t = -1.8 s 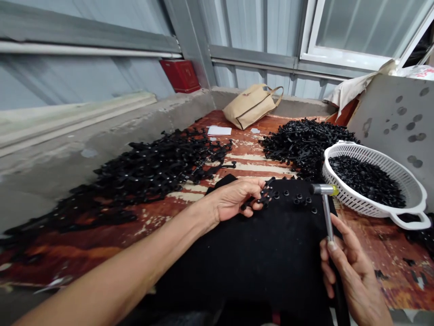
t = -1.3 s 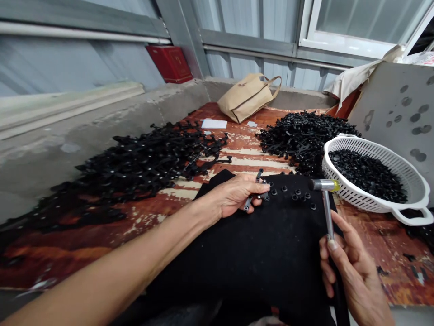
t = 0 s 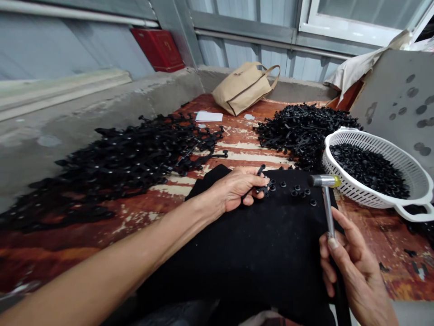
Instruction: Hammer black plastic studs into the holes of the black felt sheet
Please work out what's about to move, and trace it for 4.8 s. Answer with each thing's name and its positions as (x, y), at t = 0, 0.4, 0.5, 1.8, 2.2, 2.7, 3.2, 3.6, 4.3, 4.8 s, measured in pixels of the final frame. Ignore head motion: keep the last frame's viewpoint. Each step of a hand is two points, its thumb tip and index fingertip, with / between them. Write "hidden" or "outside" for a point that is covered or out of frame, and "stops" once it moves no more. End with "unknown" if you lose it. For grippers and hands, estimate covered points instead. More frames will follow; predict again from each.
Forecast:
small mallet with yellow tip: (332, 235) (331, 236) (331, 235) (302, 201) (298, 200) (309, 203) (308, 196) (318, 190) (299, 198) (342, 237)
black plastic branched piece: (260, 183) (262, 183) (262, 183) (261, 184) (261, 184) (262, 181) (261, 182) (262, 183) (261, 183) (270, 193)
left hand: (272, 184)/(265, 181) (272, 184)/(268, 182) (272, 184)/(266, 182) (267, 190)/(267, 185) (267, 189)/(266, 185) (267, 187)/(270, 181) (266, 186)/(265, 182) (265, 187)/(263, 183) (266, 187)/(262, 184) (280, 181)/(271, 191)
right hand: (330, 232)/(330, 209) (330, 232)/(330, 209) (329, 232)/(330, 209) (319, 227)/(297, 194) (319, 232)/(293, 192) (319, 229)/(302, 194) (321, 224)/(303, 187) (323, 224)/(306, 182) (318, 224)/(296, 188) (342, 239)/(340, 212)

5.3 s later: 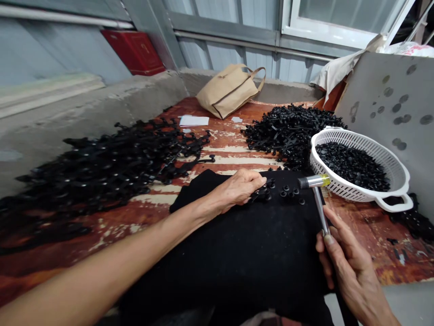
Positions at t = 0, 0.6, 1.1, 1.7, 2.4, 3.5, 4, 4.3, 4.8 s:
small mallet with yellow tip: (326, 233) (325, 231) (321, 232) (309, 189) (321, 206) (310, 242) (324, 239) (320, 231) (307, 231)
black plastic branched piece: (260, 192) (260, 192) (262, 192) (266, 190) (261, 192) (253, 216) (261, 209) (278, 217) (274, 234)
left hand: (271, 180)/(258, 191) (267, 179)/(257, 191) (265, 180)/(254, 192) (265, 181)/(254, 194) (261, 188)/(257, 197) (256, 196)/(246, 192) (267, 202)/(259, 192) (286, 211)/(277, 201) (284, 211)/(273, 202)
right hand: (328, 235)/(326, 210) (326, 235)/(325, 209) (321, 235)/(314, 208) (317, 215)/(298, 182) (321, 219)/(308, 188) (315, 253)/(301, 221) (324, 240)/(316, 215) (312, 224)/(305, 213) (293, 224)/(295, 212)

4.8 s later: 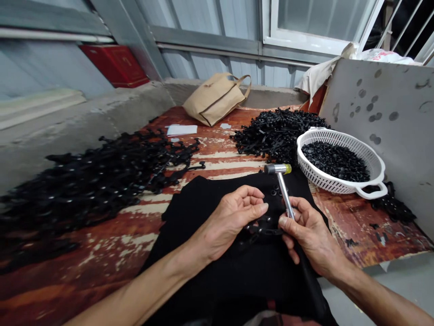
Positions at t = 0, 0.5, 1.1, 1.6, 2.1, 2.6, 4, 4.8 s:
small mallet with yellow tip: (293, 222) (296, 215) (317, 228) (317, 228) (310, 210) (301, 200) (307, 201) (326, 219)
black plastic branched piece: (262, 228) (263, 215) (266, 201) (268, 201) (267, 203) (266, 203) (263, 205) (264, 178)
left hand: (270, 206)/(262, 200) (270, 196)/(262, 205) (267, 185)/(260, 190) (269, 184)/(261, 189) (269, 187)/(263, 188) (267, 188)/(265, 189) (270, 191)/(260, 196) (265, 174)/(263, 174)
right hand: (279, 216)/(282, 207) (287, 209)/(288, 204) (312, 226)/(308, 221) (310, 225)/(306, 220) (315, 223)/(301, 195) (316, 224)/(293, 195) (319, 219)/(300, 192) (326, 223)/(324, 200)

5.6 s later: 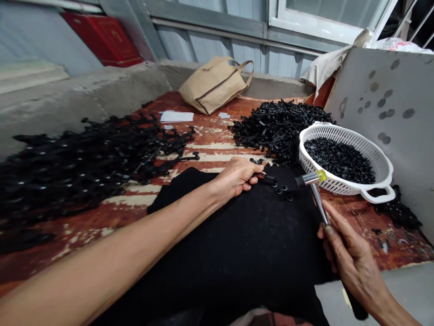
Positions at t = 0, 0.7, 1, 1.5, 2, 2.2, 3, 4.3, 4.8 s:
small mallet with yellow tip: (325, 223) (325, 223) (324, 224) (325, 224) (302, 195) (312, 188) (323, 230) hidden hidden
black plastic branched piece: (262, 174) (262, 173) (262, 173) (262, 175) (260, 173) (261, 174) (248, 177) hidden hidden
left hand: (263, 169)/(262, 170) (263, 167)/(260, 171) (263, 167)/(259, 173) (262, 168)/(259, 173) (263, 169)/(257, 172) (263, 169)/(257, 172) (255, 170)/(255, 170) (251, 136)/(249, 137) (232, 164)/(228, 162)
right hand: (326, 229)/(324, 203) (326, 229)/(321, 202) (324, 228)/(319, 200) (325, 230)/(320, 201) (316, 215)/(296, 187) (319, 213)/(301, 181) (324, 231)/(320, 204) unknown

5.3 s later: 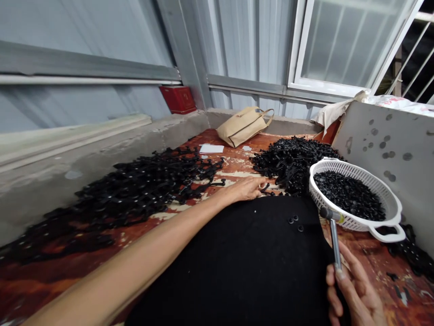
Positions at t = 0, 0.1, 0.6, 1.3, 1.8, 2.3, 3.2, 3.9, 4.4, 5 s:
small mallet with yellow tip: hidden (339, 269) (339, 267) (340, 268) (340, 268) (340, 267) (327, 248) (318, 234) (340, 249) (347, 273)
black plastic branched piece: hidden (264, 183) (276, 218) (276, 219) (276, 219) (276, 218) (278, 213) (279, 211) (281, 214) (292, 226)
left hand: (261, 195)/(262, 190) (260, 188)/(260, 185) (290, 218)/(276, 219) (282, 215)/(277, 220) (281, 213)/(278, 222) (282, 214)/(278, 222) (282, 216)/(274, 219) (283, 216)/(275, 220) (284, 213)/(276, 220) (294, 220)/(287, 229)

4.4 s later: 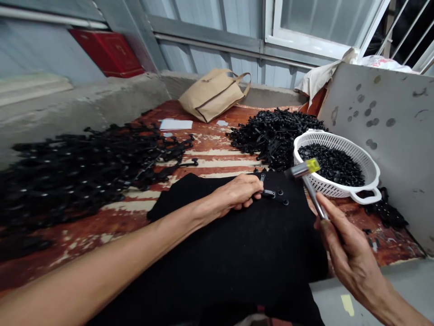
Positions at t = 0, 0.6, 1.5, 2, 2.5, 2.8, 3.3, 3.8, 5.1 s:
small mallet with yellow tip: (322, 216) (328, 234) (325, 234) (326, 233) (325, 233) (325, 233) (325, 233) (322, 225) (316, 199)
black plastic branched piece: (263, 188) (275, 200) stops
left hand: (267, 188)/(259, 195) (277, 193)/(270, 202) (278, 192)/(265, 202) (277, 193)/(268, 202) (277, 193)/(267, 202) (277, 191)/(268, 201) (277, 193)/(267, 202) (278, 194)/(265, 201) (281, 198)/(264, 204)
right hand: (323, 227)/(314, 195) (328, 235)/(324, 214) (325, 234)/(319, 215) (326, 235)/(320, 214) (326, 236)/(320, 215) (326, 235)/(320, 214) (325, 235)/(320, 214) (324, 232)/(315, 206) (325, 221)/(311, 190)

